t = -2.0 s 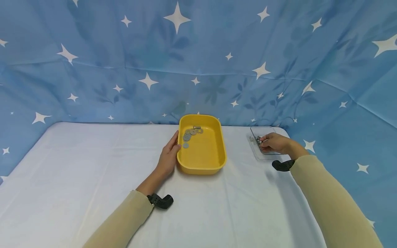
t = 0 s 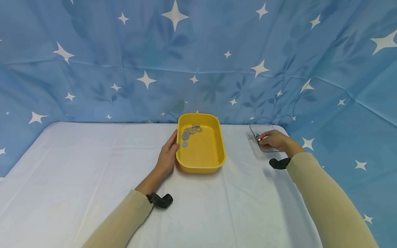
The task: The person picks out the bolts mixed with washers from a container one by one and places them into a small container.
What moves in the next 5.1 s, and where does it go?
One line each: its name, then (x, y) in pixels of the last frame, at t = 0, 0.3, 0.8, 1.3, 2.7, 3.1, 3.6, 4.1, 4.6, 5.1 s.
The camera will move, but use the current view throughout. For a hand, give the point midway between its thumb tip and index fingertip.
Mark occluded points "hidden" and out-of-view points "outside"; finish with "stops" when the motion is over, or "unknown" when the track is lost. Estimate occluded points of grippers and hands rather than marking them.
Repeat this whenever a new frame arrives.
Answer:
small metal bolt: (195, 126) (195, 126) (195, 126) (195, 126) (192, 126) (186, 126) (183, 127) (184, 128) (191, 131) (200, 133)
right hand: (262, 142) (263, 141) (258, 129) (236, 117) (199, 124) (193, 125) (186, 126) (186, 127) (193, 129) (201, 131)

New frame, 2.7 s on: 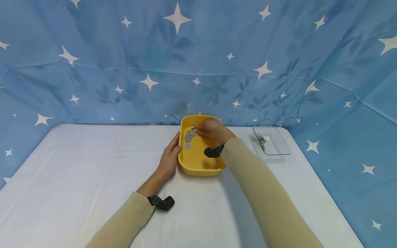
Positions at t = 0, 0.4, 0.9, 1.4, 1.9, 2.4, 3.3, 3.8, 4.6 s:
small metal bolt: (195, 127) (188, 128) (185, 129) (186, 130) (194, 133) (202, 135) (245, 134) (264, 137) (266, 142)
right hand: (201, 126) (195, 126) (188, 128) (188, 129) (196, 131) (204, 133) (247, 131) (267, 133) (271, 142)

